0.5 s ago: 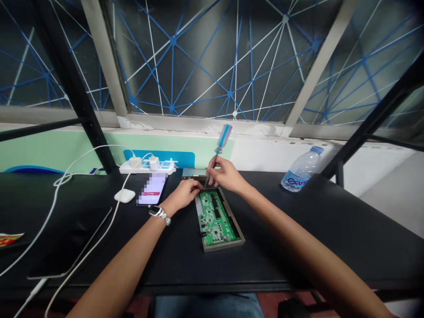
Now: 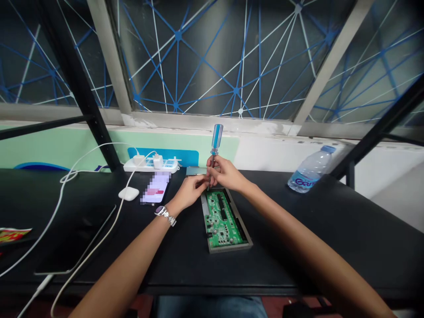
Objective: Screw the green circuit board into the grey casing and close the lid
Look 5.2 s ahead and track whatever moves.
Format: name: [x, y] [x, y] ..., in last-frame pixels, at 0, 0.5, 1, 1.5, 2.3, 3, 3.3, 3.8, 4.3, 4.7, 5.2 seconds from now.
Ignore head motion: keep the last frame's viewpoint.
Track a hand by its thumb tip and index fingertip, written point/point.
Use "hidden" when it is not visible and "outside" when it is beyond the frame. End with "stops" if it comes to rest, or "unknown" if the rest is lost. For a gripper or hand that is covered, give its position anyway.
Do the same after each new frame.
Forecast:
left hand: [209, 183]/[213, 186] [209, 184]/[211, 187] [209, 186]/[209, 188] [210, 186]/[210, 187] [209, 188]/[214, 183] [213, 183]/[215, 182] [212, 184]/[213, 183] [212, 183]/[217, 179] [212, 183]/[217, 180] [211, 183]/[213, 180] [213, 181]/[214, 182]
right hand: [208, 169]/[209, 167] [208, 173]/[207, 170] [206, 172]/[204, 168] [207, 158]/[221, 165] [207, 159]/[211, 163] [206, 160]/[212, 162] [205, 164]/[210, 162] [207, 168]/[210, 172] [207, 168]/[206, 171] [206, 168]/[212, 170] [207, 170]/[203, 171]

